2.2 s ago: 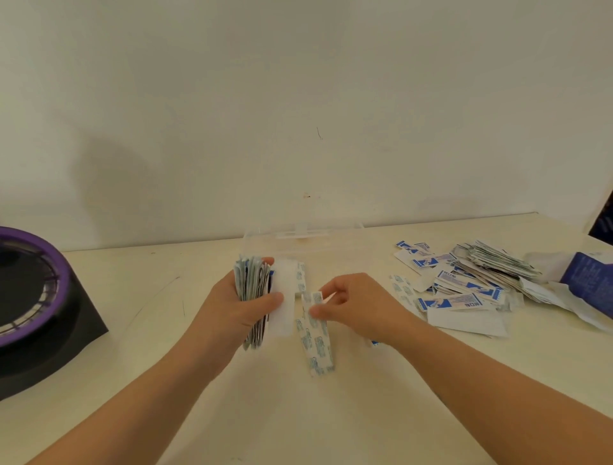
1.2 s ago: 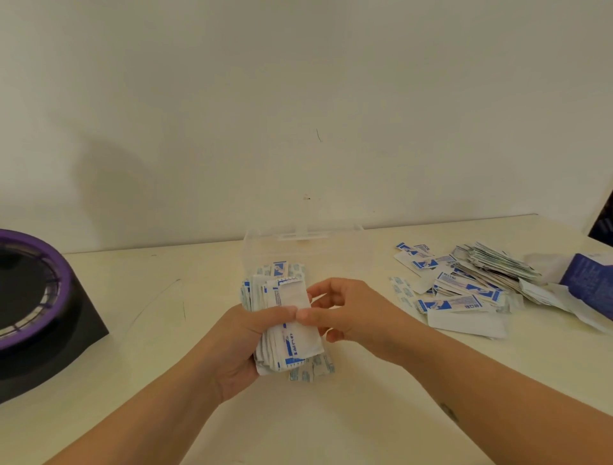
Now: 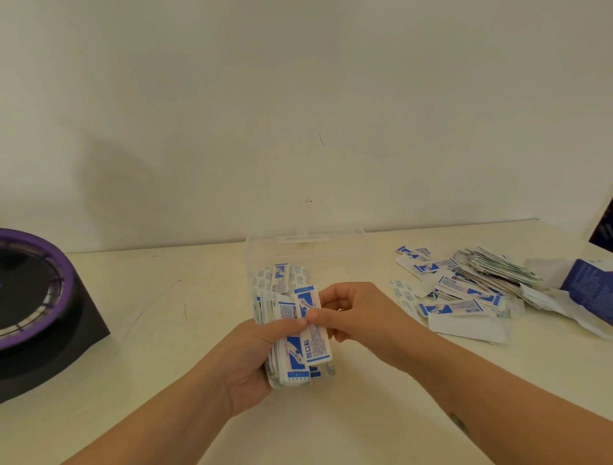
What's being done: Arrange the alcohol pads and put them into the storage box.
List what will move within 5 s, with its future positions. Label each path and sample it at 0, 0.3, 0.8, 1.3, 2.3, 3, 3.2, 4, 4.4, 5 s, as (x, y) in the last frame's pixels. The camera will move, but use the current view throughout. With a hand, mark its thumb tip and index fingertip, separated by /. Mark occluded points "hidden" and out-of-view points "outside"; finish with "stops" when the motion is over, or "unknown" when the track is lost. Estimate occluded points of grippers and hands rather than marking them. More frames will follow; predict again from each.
stack of mixed wrapped pads: (284, 338) (268, 319) (244, 304) (287, 337) (298, 345) (302, 343) (294, 336) (294, 343) (300, 335) (295, 332)
left hand: (312, 326)/(316, 309) (293, 310)/(298, 295) (269, 293)/(269, 282) (312, 328)/(315, 313) (319, 337)/(328, 325) (334, 329)/(333, 321) (313, 313)/(318, 303) (316, 313)/(321, 307) (326, 328)/(331, 308) (322, 323)/(324, 303)
right hand: (302, 313)/(304, 308) (296, 288)/(300, 292) (304, 330)/(310, 309) (336, 281)/(341, 284) (361, 303)/(359, 299) (334, 298)/(337, 295) (332, 285)/(338, 290) (303, 320)/(306, 313) (329, 316)/(327, 310) (329, 310)/(320, 304)

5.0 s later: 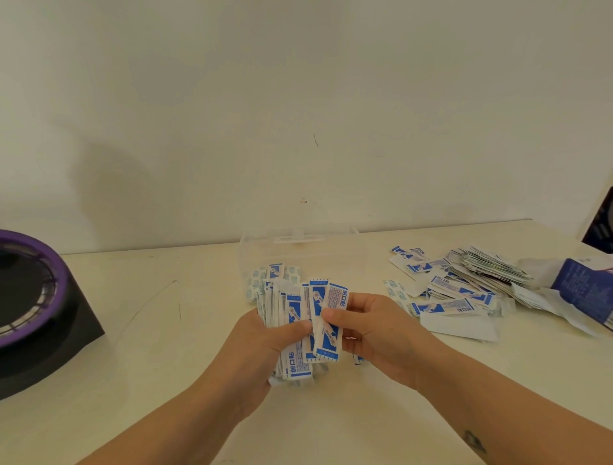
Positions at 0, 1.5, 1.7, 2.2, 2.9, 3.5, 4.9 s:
stack of mixed wrapped pads: (286, 331) (282, 329) (284, 328) (284, 333) (277, 333) (249, 308) (286, 329)
left hand: (313, 322)/(316, 302) (301, 311)/(308, 305) (293, 322)/(302, 307) (298, 317)/(313, 301) (304, 308)/(311, 302) (263, 282)/(271, 281) (299, 319)/(308, 305)
right hand: (321, 309)/(312, 303) (334, 290)/(325, 287) (337, 308)/(346, 282) (302, 314)/(303, 306) (308, 297)/(304, 298) (336, 312)/(296, 309) (321, 292)/(323, 277)

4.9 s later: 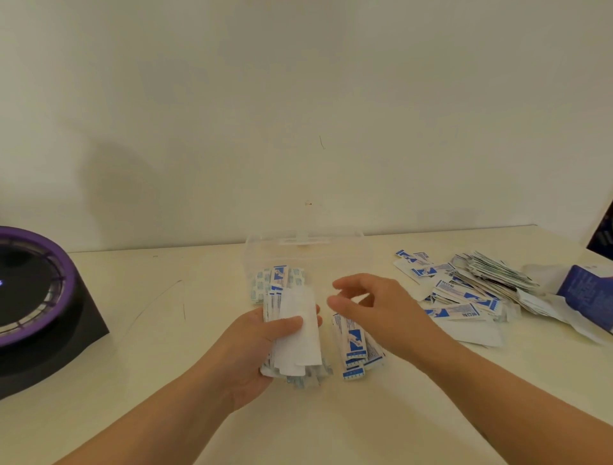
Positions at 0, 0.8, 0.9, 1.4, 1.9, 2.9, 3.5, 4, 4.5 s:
stack of mixed wrapped pads: (292, 331) (287, 338) (287, 338) (252, 304) (283, 334) (284, 335) (287, 333) (283, 330) (289, 340)
left hand: (305, 321)/(314, 308) (317, 327)/(315, 311) (315, 323)/(317, 309) (258, 293)/(269, 283) (309, 311)/(311, 302) (304, 322)/(316, 303) (300, 310)/(318, 299) (288, 325)/(298, 298) (303, 314)/(318, 296)
right hand: (327, 294)/(329, 280) (305, 311)/(304, 316) (307, 308)/(307, 312) (316, 340)/(302, 336) (295, 300)/(303, 302) (304, 304)/(313, 308) (311, 297)/(306, 305) (344, 295)/(345, 286) (305, 305)/(307, 309)

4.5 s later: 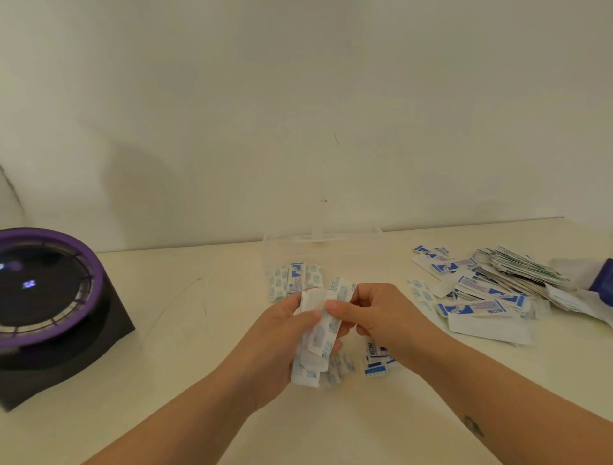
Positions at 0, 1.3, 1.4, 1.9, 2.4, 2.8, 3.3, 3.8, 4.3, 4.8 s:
stack of mixed wrapped pads: (310, 337) (306, 332) (308, 334) (284, 311) (317, 309) hidden hidden hidden hidden hidden
stack of blue-and-white packets: (377, 357) (377, 357) (377, 357) (377, 357) (377, 357) (378, 349) (378, 343) (370, 339) (428, 384) (471, 394)
stack of teal-patterned white packets: (335, 367) (335, 367) (335, 367) (335, 367) (335, 367) (307, 358) (311, 347) stops
left hand: (324, 311)/(338, 293) (317, 308)/(328, 294) (321, 308)/(332, 293) (290, 278)/(301, 264) (338, 316)/(347, 312) (275, 315)/(282, 313) (303, 348)/(307, 348) (308, 344)/(310, 340) (413, 373)/(400, 293) (420, 377)/(439, 316)
right hand: (325, 302)/(326, 306) (393, 301)/(367, 297) (354, 300)/(348, 285) (318, 297)/(325, 280) (325, 301)/(294, 298) (304, 335)/(291, 315) (360, 332)/(397, 322) (359, 351)/(370, 328) (418, 378)/(405, 359) (446, 385)/(423, 336)

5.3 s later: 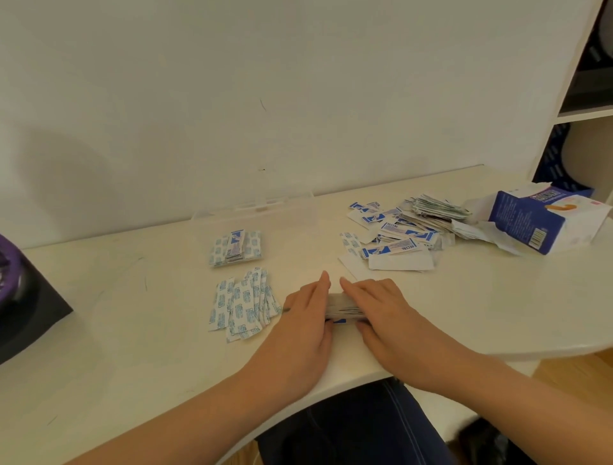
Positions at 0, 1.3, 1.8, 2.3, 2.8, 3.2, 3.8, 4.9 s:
stack of blue-and-white packets: (343, 308) (213, 134) (267, 219) (275, 234) (265, 241) (266, 242) (266, 237) (266, 237)
stack of teal-patterned white packets: (243, 305) (243, 305) (243, 305) (243, 305) (243, 305) (243, 305) (243, 305) (248, 281)
left hand: (332, 311)/(329, 259) (194, 152)/(211, 73) (239, 221)/(246, 228) (250, 237)/(248, 240) (251, 238)/(247, 241) (249, 236)/(249, 239) (199, 199)/(215, 203) (222, 284)/(199, 247)
right hand: (352, 310)/(333, 265) (215, 139)/(225, 149) (272, 217)/(275, 221) (275, 232)/(284, 232) (264, 236)/(276, 240) (262, 236)/(270, 241) (255, 163)/(259, 176) (263, 290)/(254, 278)

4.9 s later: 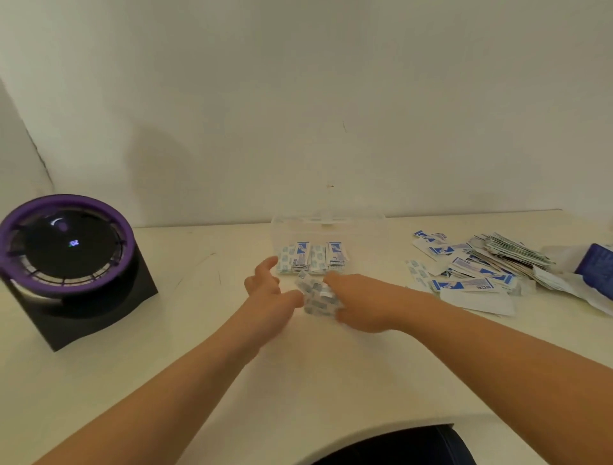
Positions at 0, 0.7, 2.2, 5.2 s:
stack of teal-patterned white packets: (319, 294) (368, 306) (346, 300) (361, 269)
left hand: (299, 293)/(279, 253) (343, 290)/(357, 275) (331, 299)/(343, 248) (332, 260)/(332, 256)
right hand: (334, 306)/(325, 292) (381, 312)/(373, 269) (358, 294)/(333, 271) (353, 237)/(357, 239)

